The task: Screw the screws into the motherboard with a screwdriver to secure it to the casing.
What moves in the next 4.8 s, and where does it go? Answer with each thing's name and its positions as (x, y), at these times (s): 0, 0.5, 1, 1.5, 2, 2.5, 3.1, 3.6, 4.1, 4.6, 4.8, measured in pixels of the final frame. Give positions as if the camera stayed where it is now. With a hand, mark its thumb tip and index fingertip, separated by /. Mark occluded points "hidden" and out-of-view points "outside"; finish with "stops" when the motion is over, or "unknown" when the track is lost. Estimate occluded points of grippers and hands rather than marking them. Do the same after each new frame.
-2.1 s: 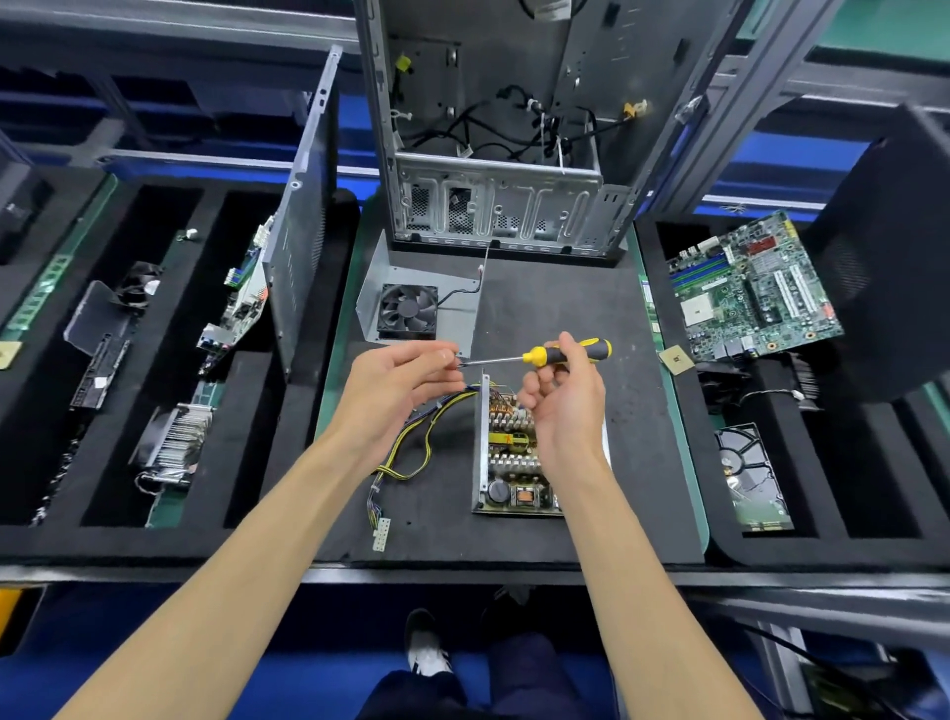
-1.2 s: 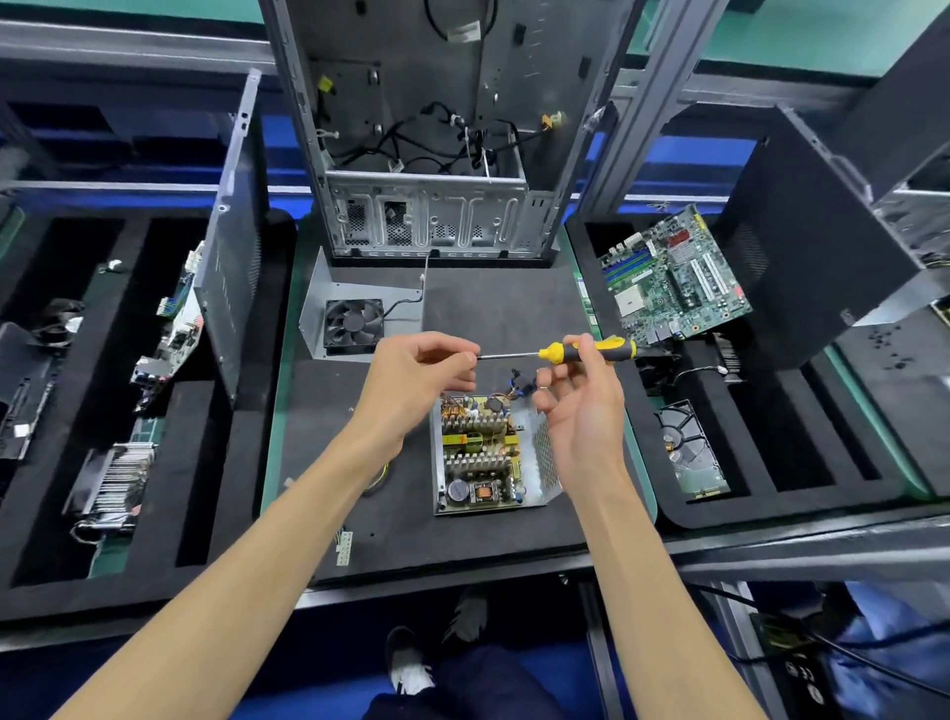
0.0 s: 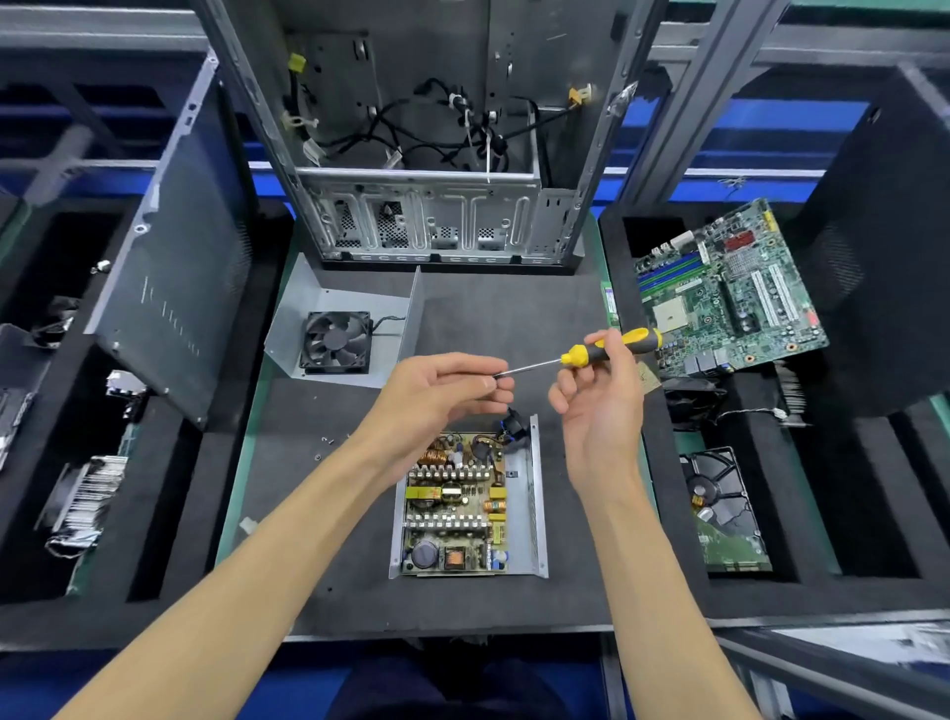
yellow and black screwdriver: (592, 352) (565, 352) (575, 363) (577, 372) (577, 373) (576, 374) (587, 373) (591, 374) (599, 377) (612, 379) (620, 384)
small dark screw: (499, 376) (472, 373) (478, 371) (479, 364) (474, 365) (472, 361) (482, 360) (482, 362) (494, 368) (510, 358) (528, 358)
left hand: (490, 385)/(504, 370) (462, 375)/(468, 365) (468, 369)/(474, 373) (472, 363)/(480, 361) (463, 361)/(476, 361) (469, 357)/(476, 358) (474, 362)/(485, 360) (472, 368)/(481, 355) (485, 375)/(495, 366) (468, 363)/(475, 356) (506, 426)/(500, 397)
right hand: (604, 332)/(586, 346) (575, 333)/(558, 346) (590, 345)/(566, 354) (591, 361)/(569, 363) (587, 359)/(567, 363) (588, 362)/(568, 361) (599, 359)/(581, 359) (604, 361)/(586, 362) (612, 365)/(593, 367) (626, 366)/(607, 371) (637, 371)/(615, 376)

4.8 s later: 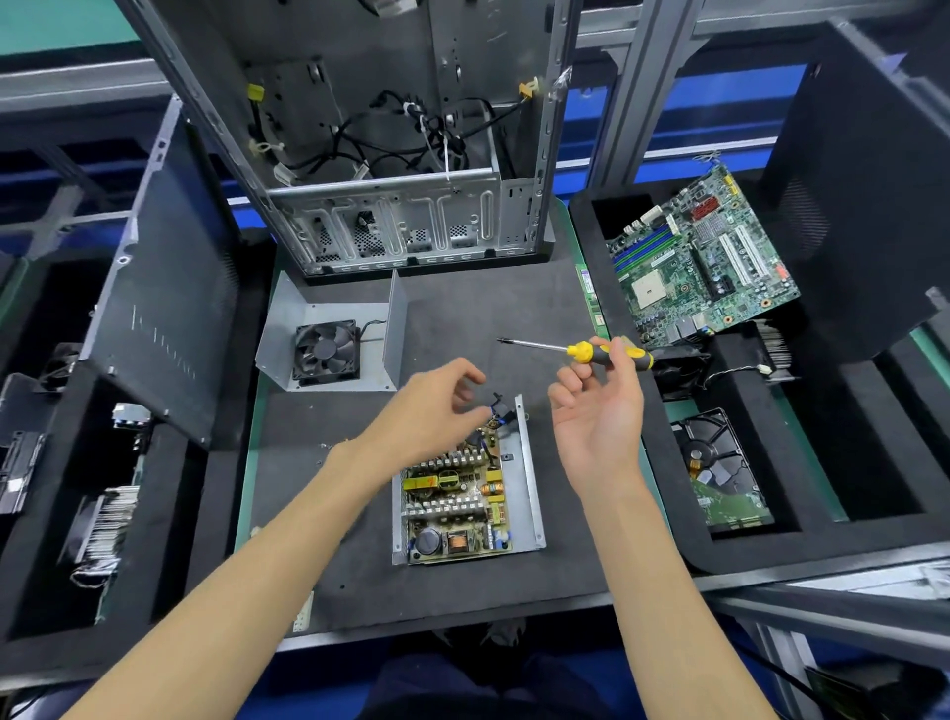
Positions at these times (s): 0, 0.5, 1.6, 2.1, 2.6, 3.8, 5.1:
yellow and black screwdriver: (594, 353) (594, 345) (501, 367) (489, 369) (500, 374) (480, 369) (535, 360)
black power socket: (502, 417) (475, 405) (444, 436) (472, 428) (498, 422) stops
left hand: (493, 410)/(484, 383) (484, 418)/(491, 397) (476, 453)/(459, 430) (474, 382)/(465, 397) (501, 380)/(518, 361) (489, 376)/(499, 366) (321, 443)/(340, 423)
right hand: (608, 339)/(588, 347) (604, 329)/(589, 338) (483, 366)/(494, 380) (462, 382)/(505, 378) (487, 394)/(481, 380) (478, 394)/(481, 387) (552, 340)/(525, 349)

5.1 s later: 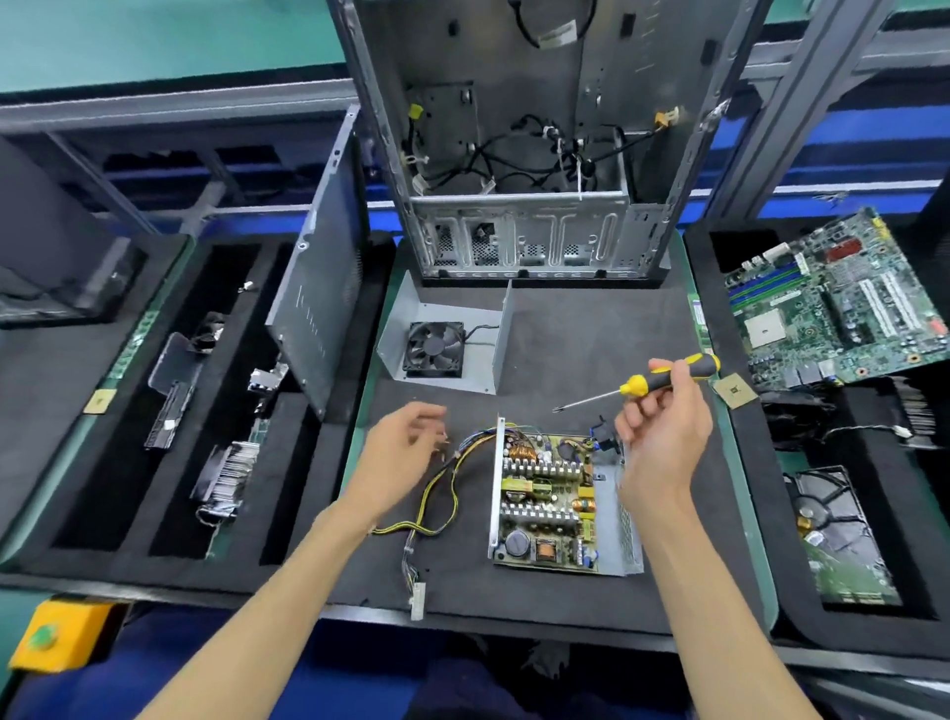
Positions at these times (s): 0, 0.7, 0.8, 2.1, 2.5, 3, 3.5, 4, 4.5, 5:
yellow and black screwdriver: (653, 382) (545, 367) (541, 367) (572, 373) (610, 353) (655, 340) (628, 334) (611, 350) (622, 351) (588, 335)
small dark screw: hidden hidden hidden (463, 380) (504, 357) (570, 351) (546, 381) (535, 398) (539, 387) (524, 393)
yellow and black cable bundle with white plugs: (433, 502) (433, 502) (433, 502) (433, 502) (433, 502) (433, 502) (428, 511) (394, 423) (410, 438) (476, 560)
left hand: (426, 431)/(445, 416) (426, 444)/(428, 449) (423, 446)/(427, 451) (453, 382)/(460, 380) (492, 363)/(496, 354) (565, 352)/(567, 340) (510, 410)/(485, 429) (507, 402)/(506, 401) (529, 404)/(536, 406) (516, 450)/(512, 443)
right hand: (673, 365)/(645, 370) (562, 352)/(537, 356) (558, 352)/(533, 355) (594, 360)/(564, 358) (632, 341)/(599, 340) (676, 326)/(649, 327) (641, 322)/(622, 328) (623, 336)/(604, 345) (639, 336)/(617, 343) (596, 317)/(578, 330)

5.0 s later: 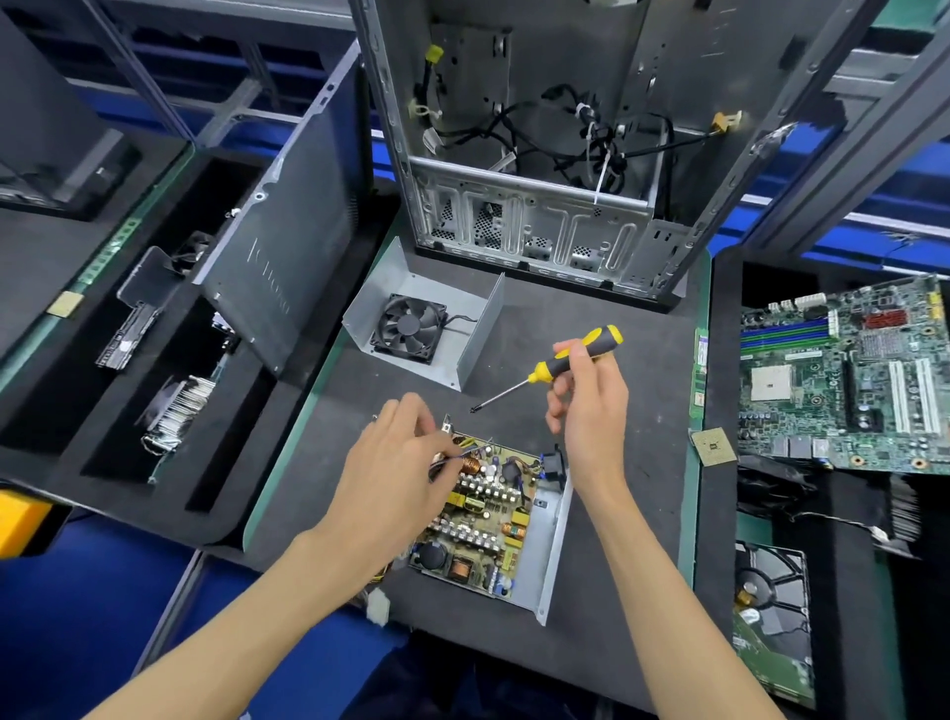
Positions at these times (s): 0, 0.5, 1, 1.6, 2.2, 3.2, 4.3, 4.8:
yellow and black screwdriver: (560, 364) (487, 376) (477, 387) (453, 397) (457, 399) (456, 393) (585, 459) (591, 475)
yellow and black cable bundle with white plugs: (383, 572) (445, 465) (449, 467) (375, 539) (375, 539) (375, 539) (372, 424) (358, 487)
left hand: (455, 465)/(453, 457) (456, 488)/(460, 474) (456, 485)/(457, 472) (479, 398)/(448, 391) (479, 408)/(475, 386) (459, 397)/(469, 390) (425, 377)/(441, 377) (395, 439)/(418, 435)
right hand: (574, 346)/(550, 355) (482, 371)/(484, 381) (472, 385)/(474, 388) (441, 411)/(475, 402) (452, 416)/(464, 412) (446, 413)/(462, 407) (562, 465)/(588, 458) (564, 461)/(567, 472)

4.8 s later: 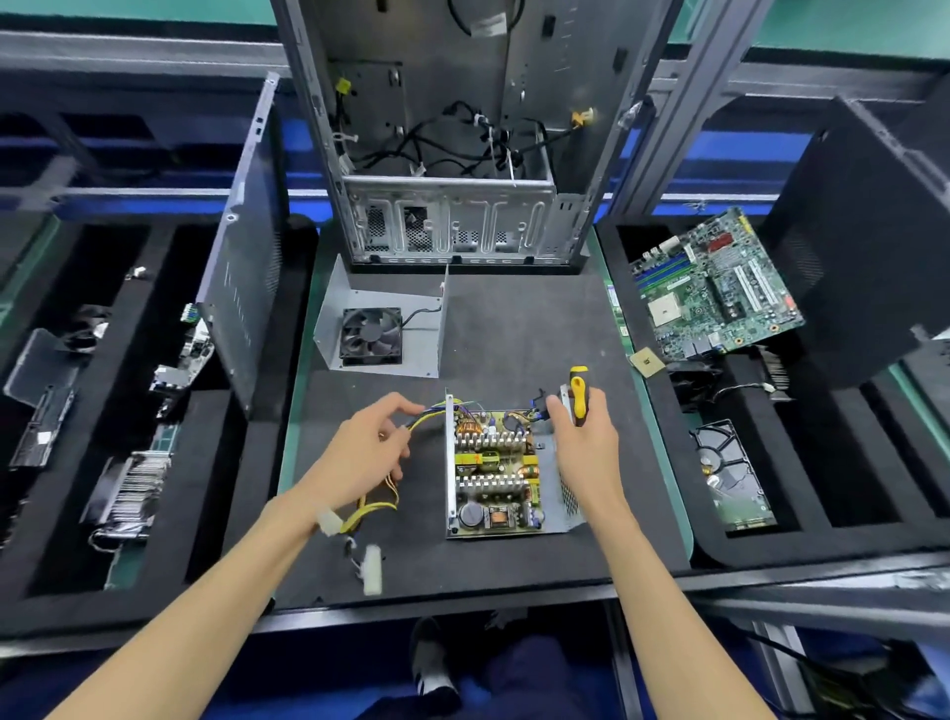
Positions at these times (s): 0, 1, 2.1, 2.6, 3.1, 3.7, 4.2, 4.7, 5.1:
yellow and black screwdriver: (579, 396) (575, 399) (460, 385) (463, 387) (484, 388) (589, 383) (627, 418) stops
small dark screw: hidden hidden hidden hidden (389, 404) (505, 368) (556, 389) stops
yellow and black cable bundle with white plugs: (378, 482) (392, 501) stops
black power socket: hidden hidden (534, 408) (534, 408) (534, 408) (534, 408) (535, 406) (507, 387) (504, 381)
left hand: (401, 428)/(423, 416) (398, 426)/(415, 417) (369, 430)/(370, 438) (361, 441)/(362, 441) (379, 409)/(387, 400) (498, 364)/(505, 363) (540, 426)/(538, 393) (523, 403)/(525, 385) (519, 386)/(527, 397)
right hand: (554, 394)/(558, 403) (548, 391)/(552, 400) (469, 365)/(439, 384) (473, 366)/(442, 384) (494, 369)/(461, 380) (610, 370)/(570, 368) (650, 411)/(615, 405) stops

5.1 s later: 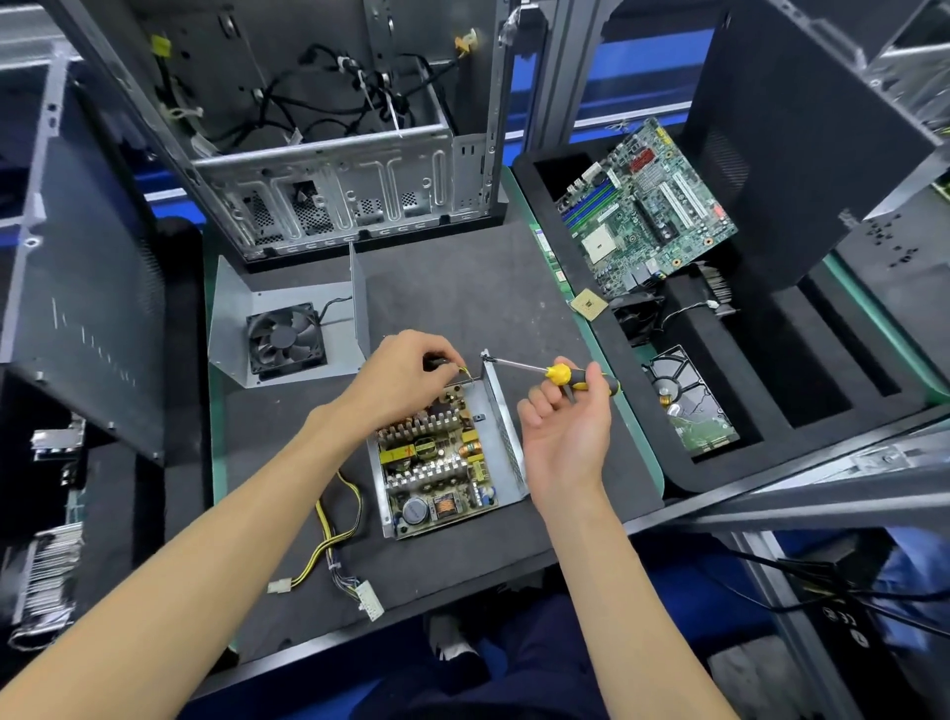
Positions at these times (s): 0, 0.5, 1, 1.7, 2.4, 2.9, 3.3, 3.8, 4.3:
yellow and black screwdriver: (568, 376) (531, 358) (507, 361) (501, 358) (487, 357) (486, 362) (494, 360) stops
small dark screw: (487, 358) (473, 410) (464, 407) (469, 411) hidden hidden hidden hidden hidden
left hand: (455, 363)/(465, 373) (459, 378)/(466, 392) (455, 380)/(459, 396) (459, 381)/(440, 394) (462, 384)/(456, 398) stops
right hand: (589, 364)/(553, 365) (522, 347)/(510, 379) (489, 355)/(488, 376) (479, 360)/(485, 379) (467, 363)/(501, 393) (463, 370)/(485, 384) (473, 366)/(488, 383) stops

